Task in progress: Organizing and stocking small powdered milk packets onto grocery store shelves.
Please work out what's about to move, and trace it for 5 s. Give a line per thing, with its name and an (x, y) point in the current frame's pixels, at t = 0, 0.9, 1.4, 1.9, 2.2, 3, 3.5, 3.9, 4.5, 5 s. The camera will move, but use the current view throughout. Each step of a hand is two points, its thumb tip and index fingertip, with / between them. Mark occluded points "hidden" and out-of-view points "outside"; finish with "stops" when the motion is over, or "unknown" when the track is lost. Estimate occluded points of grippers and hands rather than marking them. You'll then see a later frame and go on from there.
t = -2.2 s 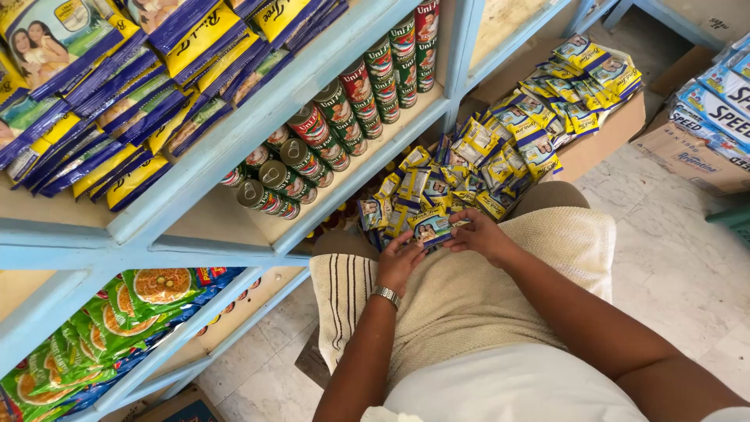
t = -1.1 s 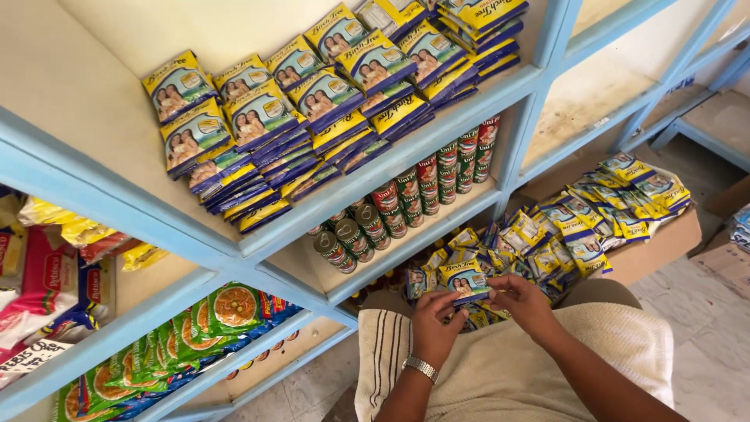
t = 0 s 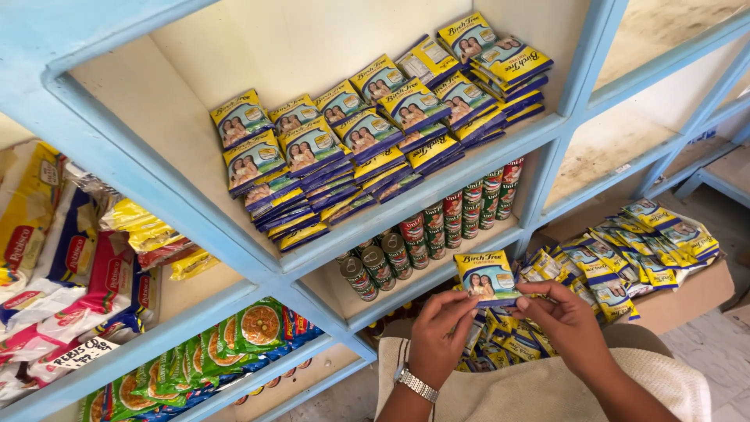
yellow and blue Birch Tree milk packet: (487, 278) (438, 168) (363, 87) (326, 100) (315, 101) (303, 99) (298, 106) stops
left hand: (474, 314)/(477, 297) (417, 219)/(426, 196) (349, 113)/(354, 95) (306, 113)/(306, 105) (299, 119)/(301, 120) (345, 127)/(311, 103) (347, 151)/(323, 121) (346, 153)/(321, 122) (391, 180)/(393, 158) (459, 238)/(464, 212)
right hand: (526, 304)/(521, 289) (485, 192)/(480, 175) (402, 92)/(397, 87) (345, 92)/(342, 87) (336, 104)/(335, 98) (326, 97)/(324, 87) (305, 111)/(289, 103) (302, 115)/(286, 101) (373, 111)/(355, 95) (469, 207)/(452, 191)

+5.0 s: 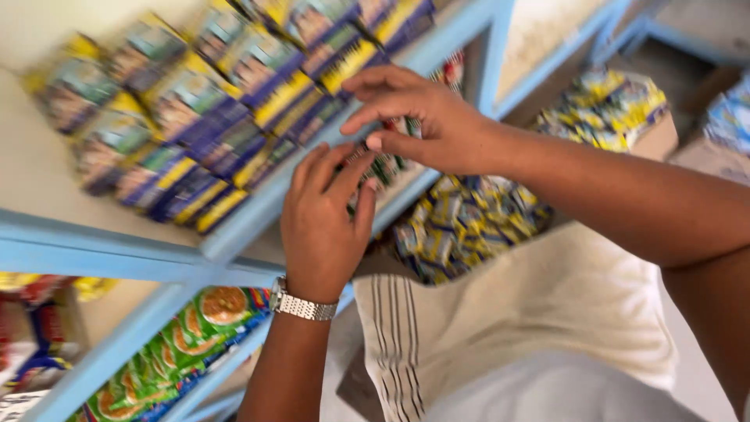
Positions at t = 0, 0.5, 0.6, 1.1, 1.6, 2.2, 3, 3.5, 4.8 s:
yellow and blue Birch Tree milk packet: hidden hidden hidden hidden hidden (434, 256) (434, 252) (443, 247) (450, 259)
left hand: (371, 184)/(369, 153) (430, 244)/(428, 234) (442, 256)/(442, 244) (461, 286)/(465, 282) (445, 273)/(438, 253) (440, 268)/(427, 243) (444, 272)/(423, 238) (450, 255)/(441, 238) (431, 249)/(433, 242)
right hand: (373, 146)/(348, 131) (460, 217)/(450, 207) (467, 222)/(459, 213) (471, 259)/(464, 252) (453, 254)/(441, 241) (442, 259)/(432, 245) (435, 254)/(430, 242) (457, 248)/(444, 233) (459, 256)/(462, 242)

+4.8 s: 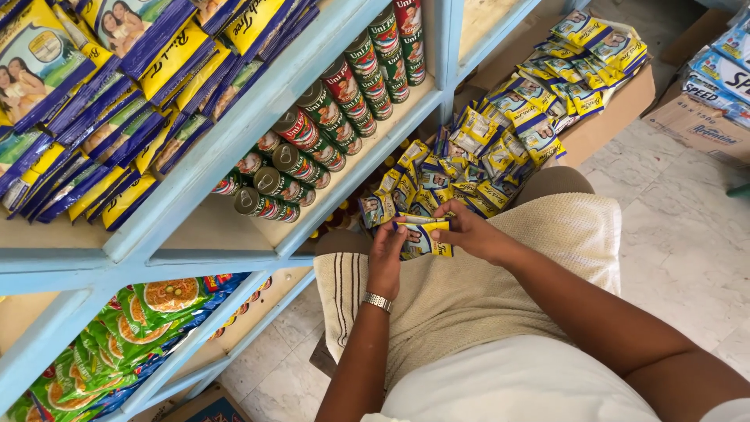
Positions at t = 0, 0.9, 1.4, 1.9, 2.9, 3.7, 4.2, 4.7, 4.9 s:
yellow and blue Birch Tree milk packet: (423, 238) (436, 239) (427, 232) (439, 255) (434, 245) (431, 234) (424, 230) (404, 208) (386, 188)
left hand: (402, 229)/(405, 220) (404, 236)/(404, 231) (410, 239)/(409, 224) (429, 261)/(429, 247) (430, 265)/(426, 250) (417, 260)/(415, 255) (411, 258)/(409, 251) (393, 257)/(384, 234) (372, 244)/(361, 221)
right hand: (432, 236)/(437, 220) (449, 211)/(448, 216) (450, 230)/(447, 225) (457, 237)/(452, 227) (460, 252)/(457, 241) (459, 243)/(457, 238) (459, 237)/(454, 232) (449, 225)/(444, 215) (440, 207)/(432, 192)

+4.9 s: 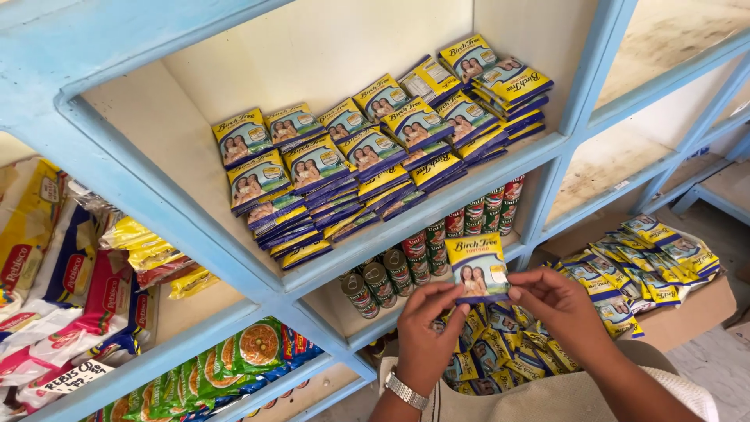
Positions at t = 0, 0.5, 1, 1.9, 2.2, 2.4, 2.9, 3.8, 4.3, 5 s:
yellow and blue Birch Tree milk packet: (478, 267) (443, 186) (396, 106) (370, 100) (376, 103) (377, 108) (379, 110) (368, 109) stops
left hand: (466, 308)/(461, 286) (432, 233)/(427, 208) (384, 144)/(381, 128) (346, 114)/(348, 101) (360, 122)/(357, 105) (358, 124)/(358, 109) (359, 122)/(356, 112) (356, 124)/(356, 108) (363, 125)/(356, 90) (383, 179)/(366, 154)
right hand: (517, 296)/(511, 282) (487, 213)/(482, 200) (432, 115)/(427, 110) (382, 107)/(379, 103) (382, 113)/(381, 110) (382, 117)/(380, 115) (383, 116)/(377, 113) (394, 147)/(372, 123) (387, 148)/(369, 142) (384, 148)/(376, 138)

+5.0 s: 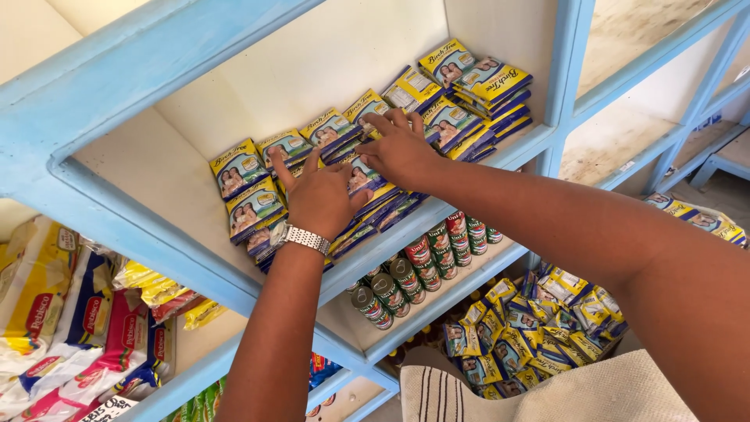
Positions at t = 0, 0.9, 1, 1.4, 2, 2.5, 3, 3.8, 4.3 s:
yellow and blue Birch Tree twin milk packet: hidden hidden hidden hidden hidden hidden hidden (470, 313) (508, 297)
left hand: (368, 194)/(349, 173) (370, 194)/(351, 166) (372, 197)/(355, 163) (406, 225)/(398, 195) (485, 307)/(479, 277) (486, 333)/(480, 308) (489, 352)/(495, 345) (476, 321)/(459, 290) (493, 316)/(487, 304)
right hand: (367, 163)/(359, 155) (370, 165)/(355, 145) (381, 170)/(363, 147) (431, 213)/(405, 181) (492, 298)/(480, 276) (499, 312)/(494, 295) (500, 316)/(494, 301) (504, 308)/(494, 300) (535, 291)/(523, 271)

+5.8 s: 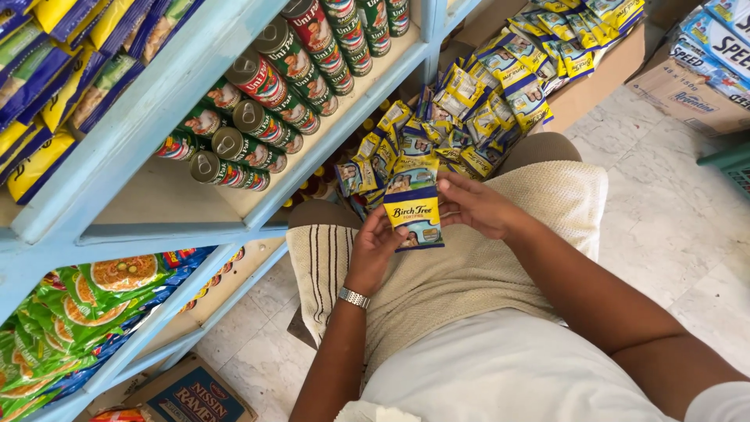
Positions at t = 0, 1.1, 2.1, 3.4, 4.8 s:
yellow and blue Birch Tree twin milk packet: (414, 211) (427, 191) (412, 206) (403, 208) (407, 213)
left hand: (404, 230)/(396, 202) (421, 238)/(408, 208) (394, 214)/(380, 191) (392, 215)/(391, 205) (396, 226)/(399, 219)
right hand: (442, 185)/(426, 177) (443, 183)/(436, 177) (428, 203)/(421, 194) (423, 201)/(415, 193) (428, 214)/(428, 202)

